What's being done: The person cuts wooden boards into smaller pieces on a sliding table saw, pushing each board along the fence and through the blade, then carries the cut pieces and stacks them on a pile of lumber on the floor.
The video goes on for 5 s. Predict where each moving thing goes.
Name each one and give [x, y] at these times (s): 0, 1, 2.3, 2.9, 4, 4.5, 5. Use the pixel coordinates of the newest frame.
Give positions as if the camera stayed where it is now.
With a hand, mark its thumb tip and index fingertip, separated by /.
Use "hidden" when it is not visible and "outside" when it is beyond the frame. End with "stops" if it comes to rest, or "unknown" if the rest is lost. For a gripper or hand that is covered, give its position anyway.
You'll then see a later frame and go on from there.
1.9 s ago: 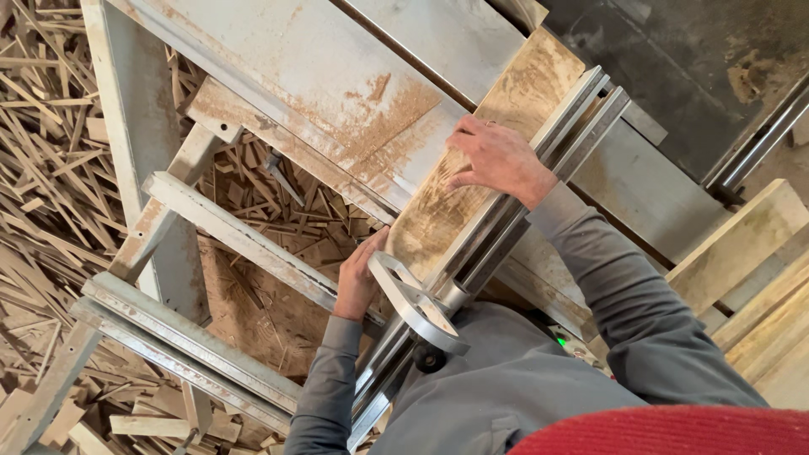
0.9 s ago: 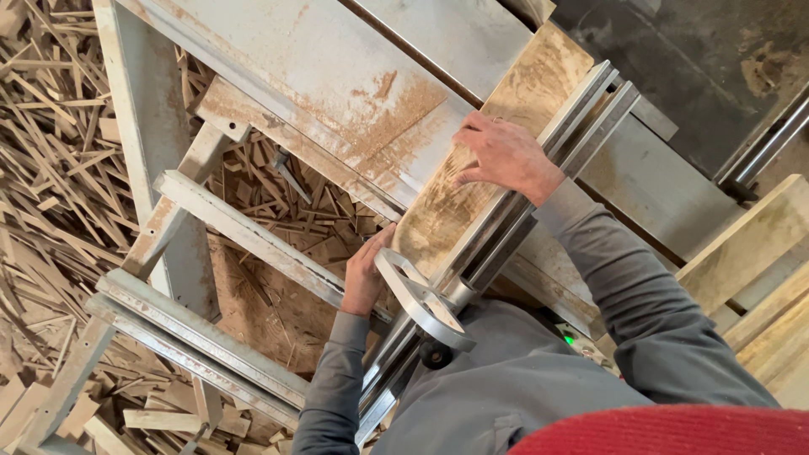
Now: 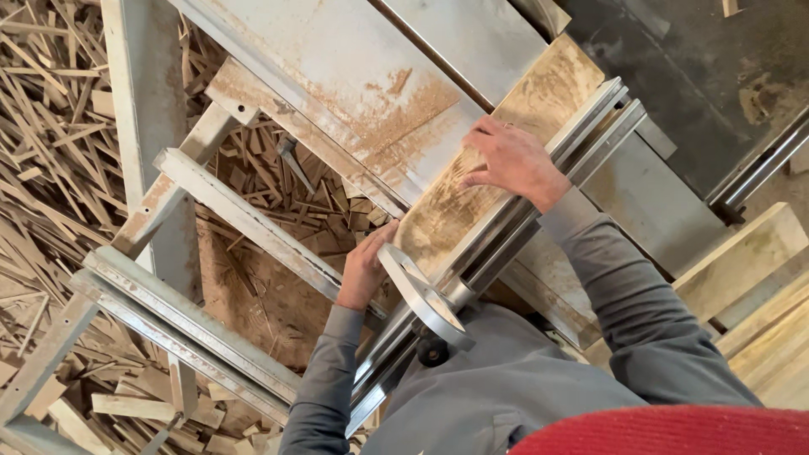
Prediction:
stained wooden board pair: [499, 161] [481, 169] [493, 174] [508, 216] [689, 306] [695, 326] [618, 274]
sliding saw table with metal fence: [518, 217] [518, 217] [525, 183] [533, 195] [636, 284] stops
left hand: [396, 254]/[395, 222] [375, 264]/[380, 236] [470, 171]/[460, 152] [498, 201]/[495, 179] [695, 310]/[685, 288] [661, 343]/[679, 313] [560, 321]/[573, 269]
right hand: [463, 188]/[466, 145] [447, 203]/[452, 160] [462, 255]/[475, 250] [496, 287]/[508, 288] [684, 343]/[729, 303] [701, 300]/[733, 295] [746, 255]/[775, 234]

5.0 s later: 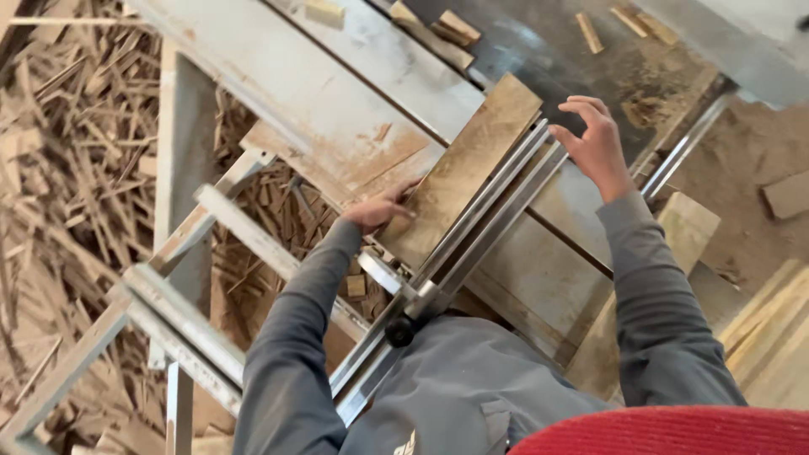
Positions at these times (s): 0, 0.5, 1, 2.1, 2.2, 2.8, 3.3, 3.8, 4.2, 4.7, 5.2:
stained wooden board pair: [461, 173] [465, 181] [455, 188] [455, 187] [455, 186] [414, 147] [380, 127] [381, 123] [378, 115] [369, 104] [379, 117]
sliding saw table with metal fence: [503, 202] [503, 202] [503, 202] [503, 202] [499, 205] [461, 162] [427, 133] [425, 127] [425, 120] [414, 111] [421, 125]
left hand: [413, 219]/[428, 177] [432, 212]/[424, 191] [422, 218]/[412, 199] [435, 198]/[424, 191] [431, 196]/[423, 192] [393, 170]/[382, 162] [364, 146]/[356, 132] [364, 140]/[356, 127] [358, 140]/[352, 126] [354, 124]/[344, 112] [359, 133]/[348, 127]
right hand: [548, 128]/[560, 102] [523, 101]/[531, 94] [521, 108]/[531, 101] [521, 114]/[531, 98] [511, 130]/[528, 100] [392, 188]/[400, 188] [356, 161]/[366, 162] [357, 156]/[368, 160] [357, 152]/[367, 155] [353, 142]/[360, 145] [360, 158]/[366, 161]

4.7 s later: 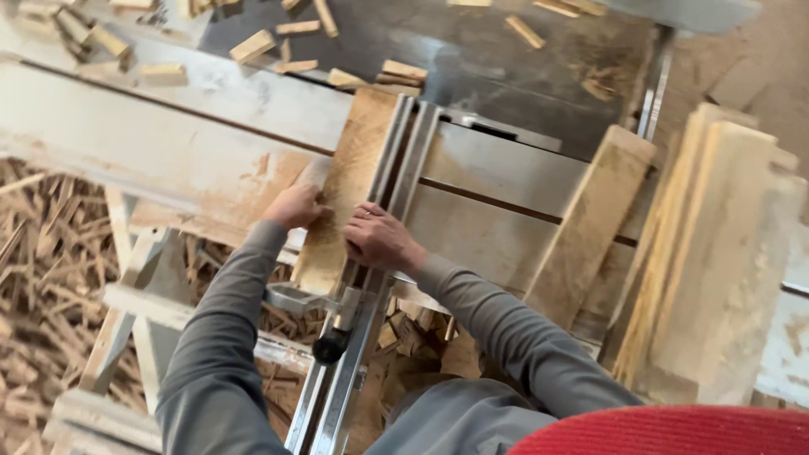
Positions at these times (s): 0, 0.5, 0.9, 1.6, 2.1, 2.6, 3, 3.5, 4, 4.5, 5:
stained wooden board pair: [345, 190] [361, 199] [360, 200] [364, 193] [364, 132] outside outside outside stops
tan wooden board: [714, 253] [714, 253] [714, 253] [714, 253] [714, 253] [714, 253] [714, 253] [714, 253] [721, 256] [630, 239] [589, 217]
sliding saw table with metal fence: [397, 183] [412, 195] [415, 197] [420, 192] stops
left hand: [334, 211]/[319, 202] [342, 217]/[328, 215] [352, 225]/[336, 219] [362, 214]/[361, 214] [363, 162]/[355, 158] [728, 309]/[723, 293] [660, 329]/[653, 299] [631, 319]/[632, 298] [577, 276]/[577, 261] [527, 292]/[527, 284] [521, 313]/[519, 312]
right hand: [347, 239]/[355, 240] [361, 253]/[368, 255] [439, 283]/[447, 265] [600, 308]/[625, 291] [620, 325]/[643, 295] outside outside [764, 362]/outside [669, 306]/[741, 278] [585, 278]/[640, 253] [543, 287]/[594, 252]

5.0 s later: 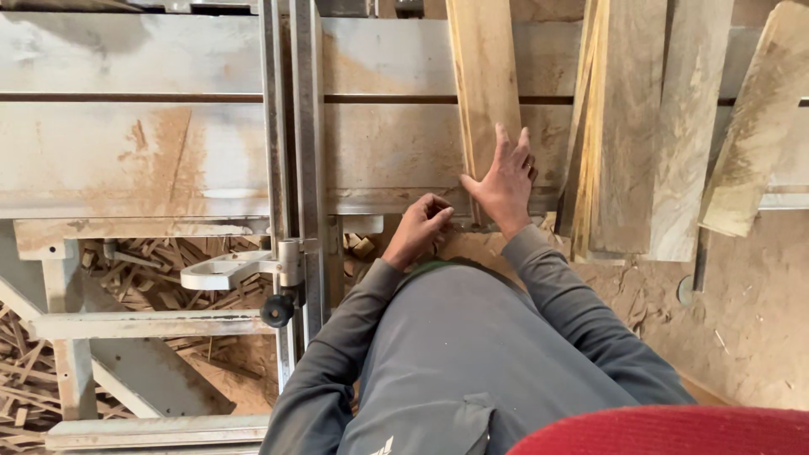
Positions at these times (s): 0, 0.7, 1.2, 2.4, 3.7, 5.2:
pale wooden board: [483, 101] [474, 90] [430, 41] [262, 110] [261, 110] [249, 92]
tan wooden board: [490, 88] [482, 100] [435, 54] [238, 116] [215, 115] [212, 123]
metal flip stop: [227, 270] [227, 270] [227, 270] [231, 254] [181, 264] [181, 264]
left hand: [449, 210]/[448, 209] [453, 225]/[444, 182] [413, 210]/[382, 147] [252, 228]/[241, 210] [273, 242]/[246, 222] [262, 224]/[240, 205]
right hand: [466, 178]/[503, 125] [472, 126]/[466, 119] [404, 115]/[415, 76] [295, 276]/[258, 252] [251, 156]/[242, 144] [259, 131]/[228, 126]

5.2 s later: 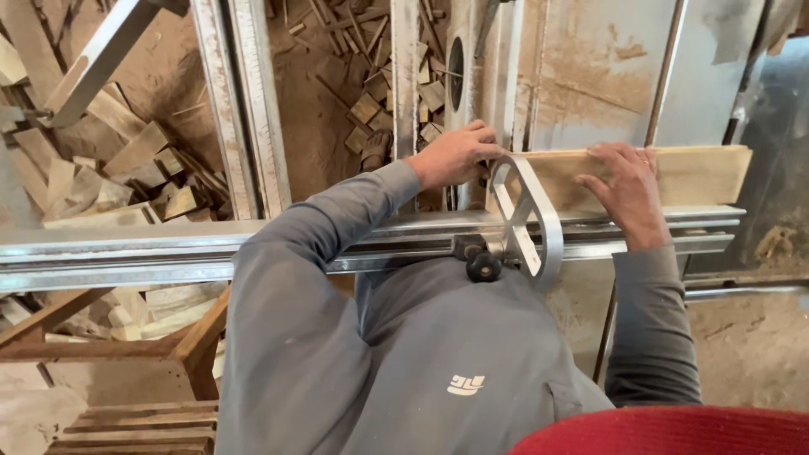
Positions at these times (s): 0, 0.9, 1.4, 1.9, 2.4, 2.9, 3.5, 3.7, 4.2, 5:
pale wooden board: [619, 179] [605, 183] [613, 145] [617, 75] [637, 49] [638, 105] [718, 147] outside [740, 159] [652, 162]
tan wooden board: [619, 179] [605, 183] [613, 145] [617, 75] [637, 49] [638, 105] [718, 147] hidden hidden hidden
sliding saw table with metal fence: [613, 234] [624, 238] [644, 202] [660, 129] [678, 104] [664, 159] [654, 217] stops
left hand: [483, 174]/[509, 159] [564, 165]/[566, 156] [555, 131]/[558, 109] [567, 63]/[571, 37] [598, 41]/[606, 12] [599, 109]/[619, 65] [693, 152]/[691, 140] [802, 158]/[799, 138] [673, 138]/[691, 125] [547, 152]/[582, 129]
right hand: [578, 181]/[590, 153] [541, 217]/[549, 215] [554, 180]/[559, 175] [559, 113]/[572, 99] [572, 83]/[583, 73] [588, 141]/[593, 136] [682, 199]/[714, 200] [771, 193]/outside [746, 183]/[781, 154] [767, 170]/[771, 161]

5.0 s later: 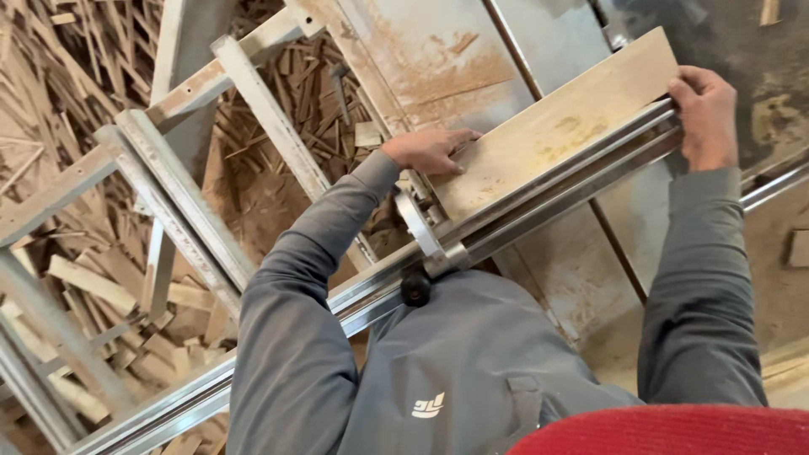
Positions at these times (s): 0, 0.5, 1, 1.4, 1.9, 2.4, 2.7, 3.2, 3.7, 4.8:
pale wooden board: [554, 129] [536, 142] [531, 148] [520, 144] [515, 147] [514, 145] [513, 143] [509, 136] [530, 189] [793, 375]
sliding saw table with metal fence: [575, 177] [575, 177] [569, 183] [569, 175] [567, 175] [570, 176] [569, 176] [565, 169] [576, 223] [598, 410]
left hand: [457, 174]/[478, 137] [455, 179]/[454, 153] [478, 171]/[467, 149] [493, 171]/[487, 133] [487, 171]/[487, 126] [478, 166]/[472, 123] [479, 161]/[471, 120] [479, 150]/[465, 125] [505, 201]/[484, 175] [650, 364]/[730, 401]
right hand: [664, 73]/[665, 62] [659, 82]/[653, 81] [656, 74]/[648, 81] [652, 74]/[643, 83] [524, 183]/[529, 172] [464, 211]/[469, 207] [465, 211]/[468, 205] [461, 204]/[466, 201] [487, 258]/[493, 254] outside/[703, 426]

